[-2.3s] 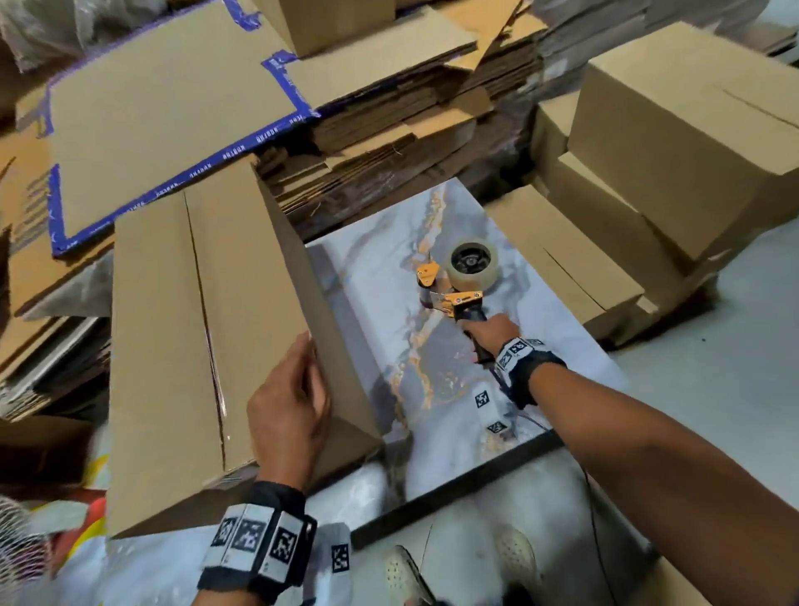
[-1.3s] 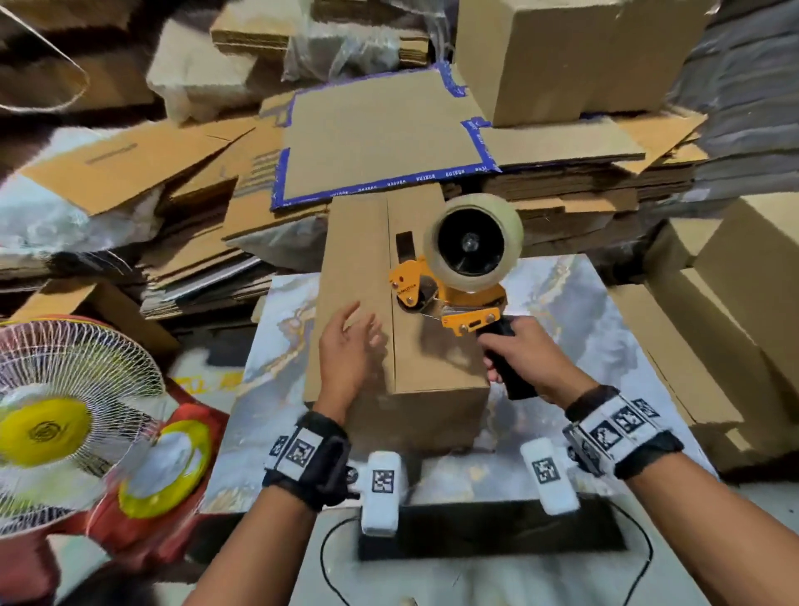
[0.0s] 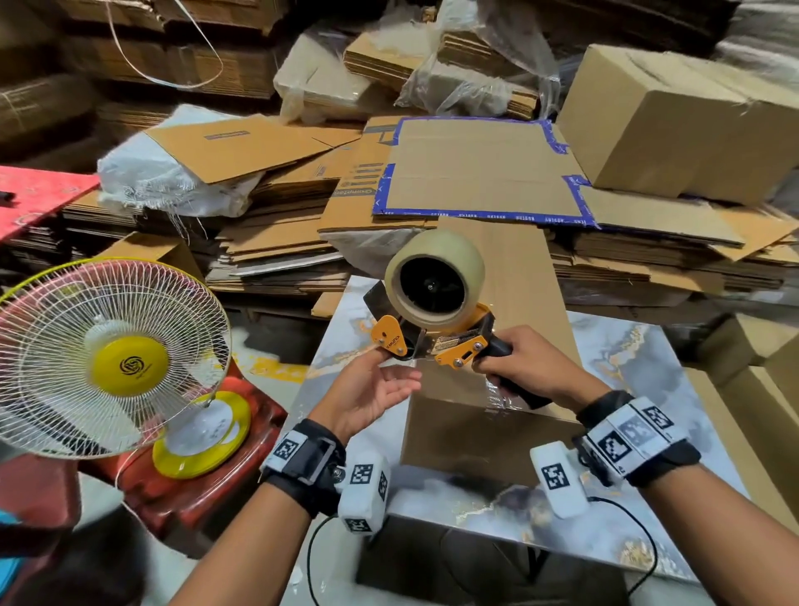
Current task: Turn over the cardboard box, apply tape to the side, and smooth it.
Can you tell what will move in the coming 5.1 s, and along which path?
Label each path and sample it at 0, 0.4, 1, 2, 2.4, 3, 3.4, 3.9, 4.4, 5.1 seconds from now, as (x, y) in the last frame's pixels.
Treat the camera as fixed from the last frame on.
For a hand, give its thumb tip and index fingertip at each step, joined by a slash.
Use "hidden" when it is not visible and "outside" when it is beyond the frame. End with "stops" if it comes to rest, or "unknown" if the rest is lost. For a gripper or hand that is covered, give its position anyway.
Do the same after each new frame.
orange tape dispenser with clear tape roll: (437, 312) (439, 319) (484, 357) (474, 363) (469, 361) (464, 360) (548, 371) (567, 378) (620, 387) (627, 392)
left hand: (393, 347)/(407, 351) (393, 360)/(402, 353) (394, 375)/(395, 340) (398, 380)/(407, 382) (403, 388)/(416, 414) (412, 402)/(440, 404) (429, 386)/(418, 384) (501, 425)/(488, 395) (488, 419)/(493, 384) (568, 445)/(560, 376)
right hand: (478, 366)/(488, 372) (480, 370)/(489, 378) (526, 398)/(556, 394) (520, 400)/(553, 400) (532, 404)/(541, 401) (525, 410)/(536, 418) (615, 413)/(634, 414) (635, 419)/(656, 426) (699, 430)/(719, 437) (704, 443)/(718, 451)

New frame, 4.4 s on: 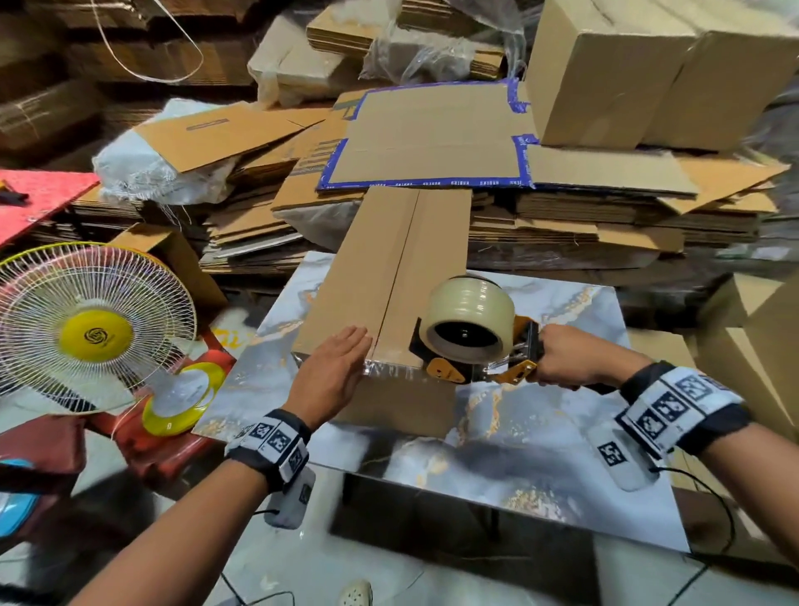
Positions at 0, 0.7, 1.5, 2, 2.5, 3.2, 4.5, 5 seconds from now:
orange tape dispenser with clear tape roll: (472, 337) (484, 343) (508, 365) (523, 414) (563, 393) (566, 411) (561, 406) (561, 406)
left hand: (357, 371)/(365, 339) (430, 394)/(430, 331) (425, 374)/(425, 330) (428, 376)/(425, 329) (451, 384)/(424, 331) (466, 395)/(421, 341) (440, 338)/(440, 303) (442, 338)/(442, 302)
right hand: (531, 374)/(542, 380) (538, 387)/(548, 394) (550, 419)/(558, 429) (581, 458)/(584, 459) (535, 430)/(545, 439) (556, 434)/(578, 455) (466, 347)/(478, 345) (470, 323)/(474, 316)

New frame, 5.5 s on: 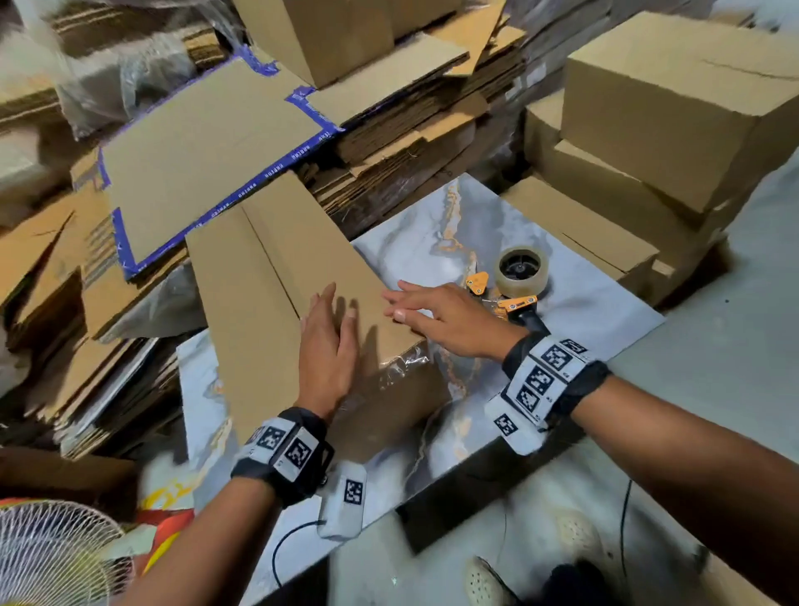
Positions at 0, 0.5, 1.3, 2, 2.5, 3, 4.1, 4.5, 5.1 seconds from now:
long brown cardboard box: (306, 319) (294, 322) (290, 321) (281, 326) (287, 322) (292, 334) (289, 340) (282, 344) (277, 344)
left hand: (351, 309)/(334, 288) (309, 347)/(270, 325) (306, 347)/(271, 328) (304, 346)/(268, 327) (297, 346)/(258, 329) (249, 376)/(197, 376) (189, 425)/(210, 405) (184, 430)/(197, 411) (258, 476)/(247, 437)
right hand: (398, 312)/(387, 313) (384, 330)/(408, 272) (383, 333)/(394, 279) (330, 368)/(330, 313) (335, 358)/(323, 309) (326, 374)/(317, 344) stops

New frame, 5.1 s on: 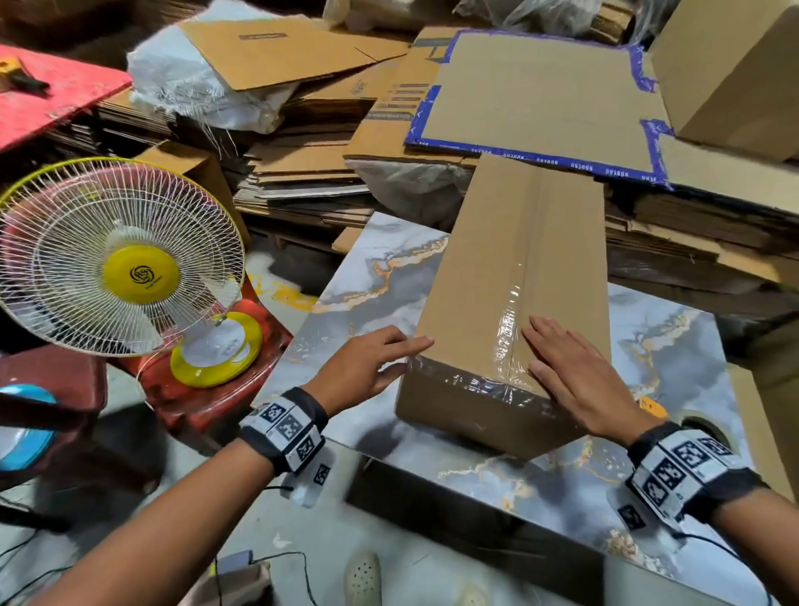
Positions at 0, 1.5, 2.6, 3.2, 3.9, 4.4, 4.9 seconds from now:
long brown cardboard box: (514, 302) (517, 295) (517, 294) (518, 295) (521, 298) (525, 301) (534, 307)
left hand: (405, 364)/(430, 336) (429, 355)/(437, 339) (455, 368)/(455, 329) (449, 363)/(460, 330) (481, 375)/(481, 328) (485, 403)/(478, 324) (485, 401)/(476, 325)
right hand: (535, 364)/(523, 328) (535, 360)/(527, 328) (534, 358)/(526, 328) (530, 360)/(525, 327) (530, 362)/(525, 328) (514, 378)/(529, 355) (522, 390)/(519, 343)

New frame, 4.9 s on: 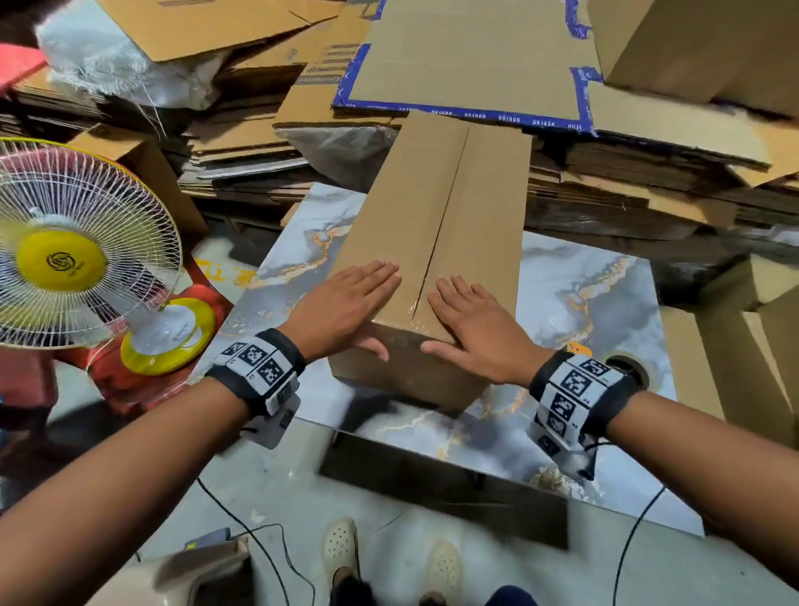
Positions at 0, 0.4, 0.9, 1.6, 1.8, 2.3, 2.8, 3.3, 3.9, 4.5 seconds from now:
left hand: (392, 352)/(389, 281) (438, 335)/(437, 285) (453, 350)/(453, 290) (453, 351)/(451, 293) (452, 354)/(451, 293) (454, 355)/(453, 295) (432, 368)/(462, 294) (429, 360)/(449, 288) stops
right hand: (424, 337)/(429, 294) (505, 366)/(487, 311) (484, 358)/(484, 318) (486, 356)/(484, 314) (484, 365)/(484, 311) (482, 361)/(486, 313) (480, 358)/(487, 311) (445, 347)/(487, 319) (438, 345)/(477, 316) (501, 303)/(491, 304)

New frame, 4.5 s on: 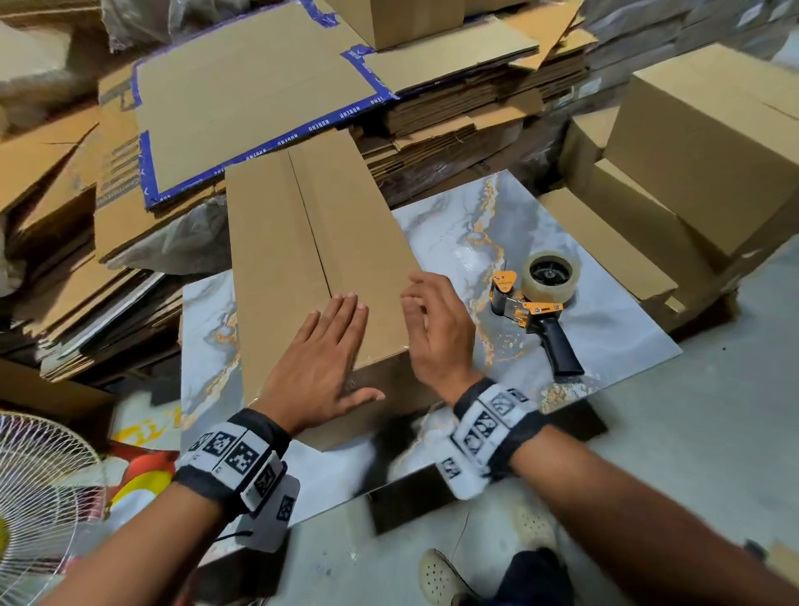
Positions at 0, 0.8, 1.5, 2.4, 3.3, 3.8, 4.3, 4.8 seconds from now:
long brown cardboard box: (327, 284) (330, 281) (330, 278) (327, 277) (324, 279) (322, 279) (326, 290) (334, 303)
left hand: (389, 390)/(360, 309) (389, 393)/(359, 309) (389, 394)/(358, 310) (388, 390)/(357, 312) (391, 380)/(349, 308) (303, 355)/(277, 326) (268, 382)/(229, 417) (279, 378)/(266, 363)
right hand: (410, 293)/(405, 296) (434, 318)/(445, 302) (481, 287)/(457, 279) (439, 314)/(452, 295) (434, 312)/(453, 266) (381, 322)/(391, 289) (378, 346)/(374, 310) (413, 365)/(370, 316)

